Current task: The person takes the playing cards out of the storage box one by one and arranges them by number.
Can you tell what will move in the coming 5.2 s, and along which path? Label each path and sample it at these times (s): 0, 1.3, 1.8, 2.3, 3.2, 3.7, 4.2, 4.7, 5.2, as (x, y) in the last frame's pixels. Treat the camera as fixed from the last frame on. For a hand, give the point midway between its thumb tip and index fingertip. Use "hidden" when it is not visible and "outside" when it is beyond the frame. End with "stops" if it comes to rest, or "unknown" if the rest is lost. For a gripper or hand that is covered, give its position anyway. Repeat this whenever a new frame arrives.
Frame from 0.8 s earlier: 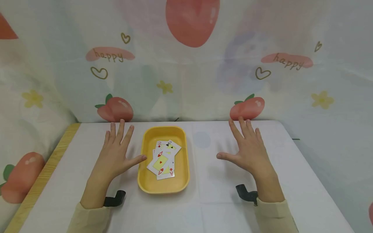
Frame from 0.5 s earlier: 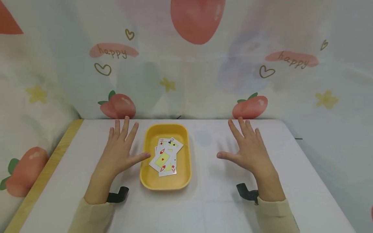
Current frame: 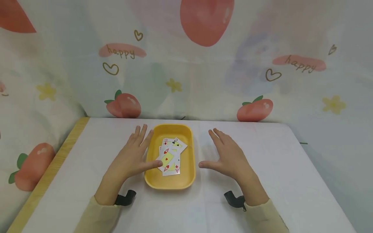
ace of hearts playing card: (167, 159) (168, 157) (170, 159) (170, 160) (186, 144) (198, 139) (205, 134) (212, 133) (209, 132)
left hand: (163, 148) (165, 166) unknown
right hand: (211, 147) (172, 170) (176, 166) (175, 161) (188, 144) (201, 138) (209, 133) (215, 133) (213, 131)

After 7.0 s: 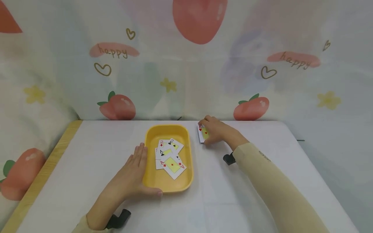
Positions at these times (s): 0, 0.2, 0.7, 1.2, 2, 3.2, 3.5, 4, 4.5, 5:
ace of diamonds playing card: (173, 165) (173, 165) (173, 165) (173, 165) (173, 165) (173, 165) (172, 164) (169, 161) (169, 156) (173, 147)
right hand: (208, 133) (208, 133) (209, 135) (207, 133) (185, 147) (177, 162) (176, 164) (173, 163) (172, 158) (177, 148)

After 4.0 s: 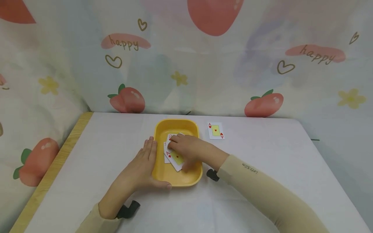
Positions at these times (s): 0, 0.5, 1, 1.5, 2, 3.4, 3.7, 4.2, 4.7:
ace of diamonds playing card: (178, 157) (178, 151) (183, 143) (188, 136) (196, 129) (220, 128) (224, 129) (228, 129) (234, 129)
right hand: (182, 159) (181, 154) (187, 145) (193, 137) (200, 130) (224, 128) (228, 129) (232, 130) (237, 130)

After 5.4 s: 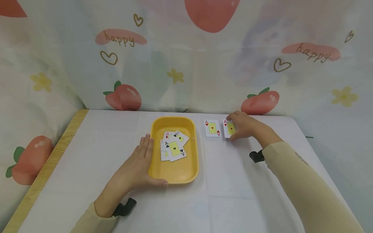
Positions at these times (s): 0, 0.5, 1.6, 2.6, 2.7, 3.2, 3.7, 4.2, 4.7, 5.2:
right hand: (234, 129) (234, 130) (233, 130) (217, 127) (212, 127) (196, 133) (182, 142) (179, 147) stops

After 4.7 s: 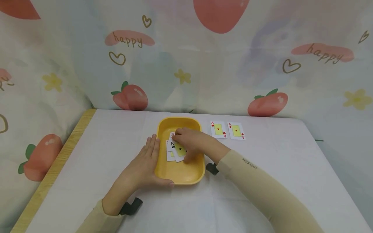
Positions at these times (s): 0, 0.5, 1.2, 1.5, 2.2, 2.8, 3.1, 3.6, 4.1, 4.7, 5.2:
ace of clubs playing card: (180, 149) (180, 149) (181, 146) (183, 142) (191, 134) (202, 129) (209, 130) (217, 129) (228, 127) (240, 125) (247, 126)
right hand: (184, 149) (184, 150) (185, 147) (187, 143) (195, 136) (207, 132) (214, 131) (221, 130) (232, 127) (244, 126) (250, 127)

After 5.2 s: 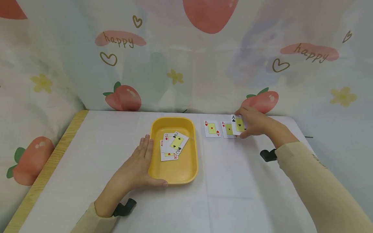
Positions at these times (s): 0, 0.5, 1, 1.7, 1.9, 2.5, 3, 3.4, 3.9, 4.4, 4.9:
ace of clubs playing card: (240, 125) (245, 126) (247, 128) (247, 129) (248, 129) (247, 130) (248, 130) (246, 129) (243, 127) stops
right hand: (243, 125) (247, 127) (250, 128) (251, 130) (251, 130) (247, 130) (224, 142) (221, 141) (220, 140) (201, 130) (177, 147)

